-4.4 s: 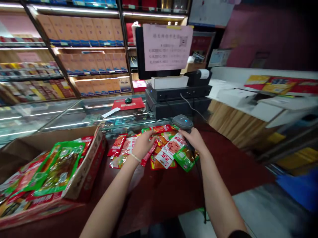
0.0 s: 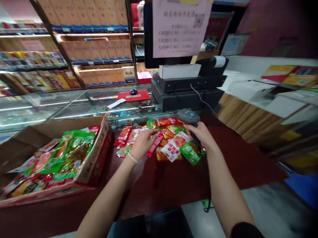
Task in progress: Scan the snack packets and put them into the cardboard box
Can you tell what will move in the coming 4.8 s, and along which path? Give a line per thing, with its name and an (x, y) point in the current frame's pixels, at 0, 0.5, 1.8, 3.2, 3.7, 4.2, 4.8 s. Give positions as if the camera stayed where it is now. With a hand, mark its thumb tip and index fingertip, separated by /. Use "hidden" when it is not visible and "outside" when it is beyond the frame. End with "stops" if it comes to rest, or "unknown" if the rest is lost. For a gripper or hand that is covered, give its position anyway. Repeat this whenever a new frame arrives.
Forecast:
handheld barcode scanner: (189, 118) (206, 114) (165, 130) (166, 131) (164, 132) (184, 120) (217, 115)
white and red snack packet: (175, 146) (181, 142) (135, 134) (123, 109) (13, 178) stops
green snack packet with clear window: (193, 151) (193, 151) (193, 151) (193, 151) (193, 151) (193, 151) (198, 141)
left hand: (157, 135)/(160, 132) (178, 152)/(177, 138) (135, 133)/(139, 132) (116, 123)/(115, 110) (51, 145)/(55, 139) (105, 127)/(108, 120) (203, 153)/(198, 141)
right hand: (183, 125)/(186, 129) (199, 121)/(199, 121) (161, 137)/(167, 142) (160, 139)/(166, 142) (159, 141)/(165, 146) (177, 128)/(182, 134) (209, 120)/(210, 123)

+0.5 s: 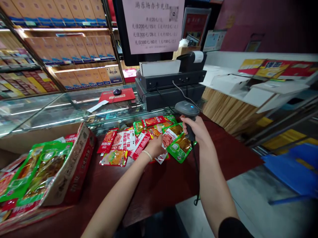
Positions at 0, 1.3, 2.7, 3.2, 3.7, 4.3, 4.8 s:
handheld barcode scanner: (187, 111) (149, 131) (149, 132) (147, 134) (166, 119) (198, 111) (190, 110)
white and red snack packet: (167, 141) (117, 139) (97, 113) outside stops
green snack packet with clear window: (181, 147) (181, 147) (181, 147) (181, 147) (181, 147) (183, 139) (154, 132)
left hand: (165, 151)/(164, 138) (117, 138)/(123, 135) (85, 131)/(83, 117) (8, 166)/(15, 157) (73, 137)/(78, 129) (189, 150)/(184, 138) (156, 136)/(153, 129)
right hand: (181, 119)/(181, 119) (144, 139)/(152, 143) (144, 141)/(151, 144) (143, 143)/(150, 147) (160, 128)/(165, 134) (191, 117)/(193, 119) (182, 117)/(182, 118)

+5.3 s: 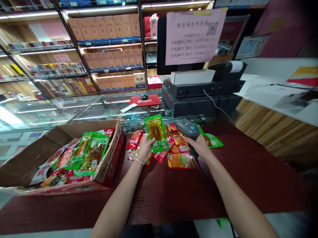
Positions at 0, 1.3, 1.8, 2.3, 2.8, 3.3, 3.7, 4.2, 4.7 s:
handheld barcode scanner: (188, 130) (178, 138) (179, 137) (177, 138) (191, 131) (194, 130) (192, 129) (171, 143) (167, 149)
green snack packet with clear window: (157, 134) (147, 140) (120, 120) (68, 145) stops
orange snack packet with red edges: (180, 161) (180, 161) (180, 161) (180, 161) (180, 161) (186, 158) (154, 140) (144, 136) (142, 135)
left hand: (156, 138)/(155, 133) (150, 140)/(149, 142) (104, 131)/(101, 121) (83, 141)/(86, 135) (170, 150)/(172, 147) (186, 165)/(186, 163) (152, 137)/(153, 139) (145, 139)/(141, 135) (144, 138)/(140, 134)
right hand: (182, 136)/(186, 141) (173, 146)/(179, 147) (174, 146)/(180, 149) (171, 147)/(177, 150) (186, 138)/(193, 143) (188, 136)/(194, 141) (187, 136)/(191, 141) (169, 151)/(169, 140) (169, 159)/(164, 151)

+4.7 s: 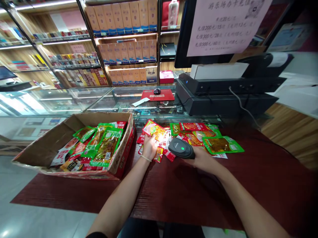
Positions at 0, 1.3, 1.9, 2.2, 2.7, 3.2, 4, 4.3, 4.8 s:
handheld barcode scanner: (181, 149) (153, 136) (180, 138) (186, 137) (185, 138) (187, 137) (188, 136) (188, 131) (143, 132)
orange snack packet with red edges: (155, 131) (86, 145) stops
small red snack packet: (141, 138) (141, 138) (141, 138) (149, 131) (156, 133) (161, 134) (160, 133) (156, 119) (88, 144)
left hand: (157, 135)/(153, 130) (71, 132)/(73, 125) (160, 142)/(164, 137) (159, 140)/(157, 132) (150, 140)/(156, 133) (156, 136)/(155, 134) (155, 133)/(153, 131) (145, 125)/(147, 120) (73, 139)/(78, 131)
right hand: (183, 159)/(178, 151) (148, 147)/(147, 140) (175, 146)/(182, 151) (181, 144)/(186, 146) (179, 145)/(185, 148) (181, 143)/(186, 141) (182, 142)/(187, 147) (180, 138)/(184, 144) (136, 144)/(145, 148)

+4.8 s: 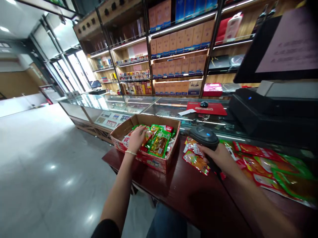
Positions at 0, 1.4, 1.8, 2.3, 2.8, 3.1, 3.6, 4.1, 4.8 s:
handheld barcode scanner: (204, 138) outside outside outside (236, 163) (236, 167) (242, 162) (232, 160) (234, 157)
small red snack packet: (146, 137) (134, 136) (134, 136) (134, 136) (134, 136) (134, 136) (134, 136) hidden hidden
green snack packet with clear window: (296, 186) (296, 186) outside (232, 148) (196, 134) (198, 134) (208, 126) (146, 116) (131, 137)
left hand: (145, 130)/(147, 126) (285, 178)/(286, 169) (313, 205)/(309, 193) (227, 154)/(224, 148) (195, 140)/(194, 143) (196, 141)/(195, 144) (206, 139)/(202, 134) (144, 128)/(144, 122) (183, 141)/(185, 135)
right hand: (197, 146)/(202, 152) outside outside (317, 169)/outside (233, 170)/(232, 158) (233, 176)/(231, 171) (236, 171)/(241, 175) (226, 167)/(238, 179) (229, 165)/(239, 174)

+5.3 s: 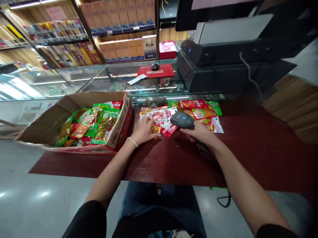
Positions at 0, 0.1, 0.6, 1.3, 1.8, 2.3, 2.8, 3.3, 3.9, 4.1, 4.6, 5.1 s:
handheld barcode scanner: (182, 120) (180, 122) (180, 123) (184, 120) (187, 118) (182, 123) (182, 112) (138, 102) (145, 100) (166, 100) (195, 107) (195, 108)
small orange snack packet: (156, 131) (155, 132) (159, 136) (163, 134) (153, 121) (155, 122) (151, 116) (71, 106) (63, 134) stops
white and red snack packet: (162, 117) (162, 117) (162, 117) (162, 117) (162, 117) (162, 117) (162, 117) (162, 117) (162, 117) (162, 117) (169, 117) (166, 113)
left hand: (160, 135)/(156, 124) (160, 140)/(156, 125) (158, 133)/(157, 132) (163, 139)/(163, 134) (149, 117)/(151, 114) (157, 123)/(152, 115) (144, 116)/(143, 108) (60, 115)/(56, 103) (85, 113)/(89, 106) (114, 110)/(118, 102) (164, 118)/(166, 110) (162, 120)/(166, 113)
right hand: (179, 130)/(183, 131) (178, 131)/(180, 131) (178, 132)/(179, 130) (180, 129)/(183, 129) (181, 126)/(185, 127) (177, 131)/(180, 131) (174, 121)/(181, 126) (132, 113)/(143, 119) (139, 110)/(147, 115) (160, 111)/(167, 117) (188, 113)/(192, 120) (189, 114)/(190, 118)

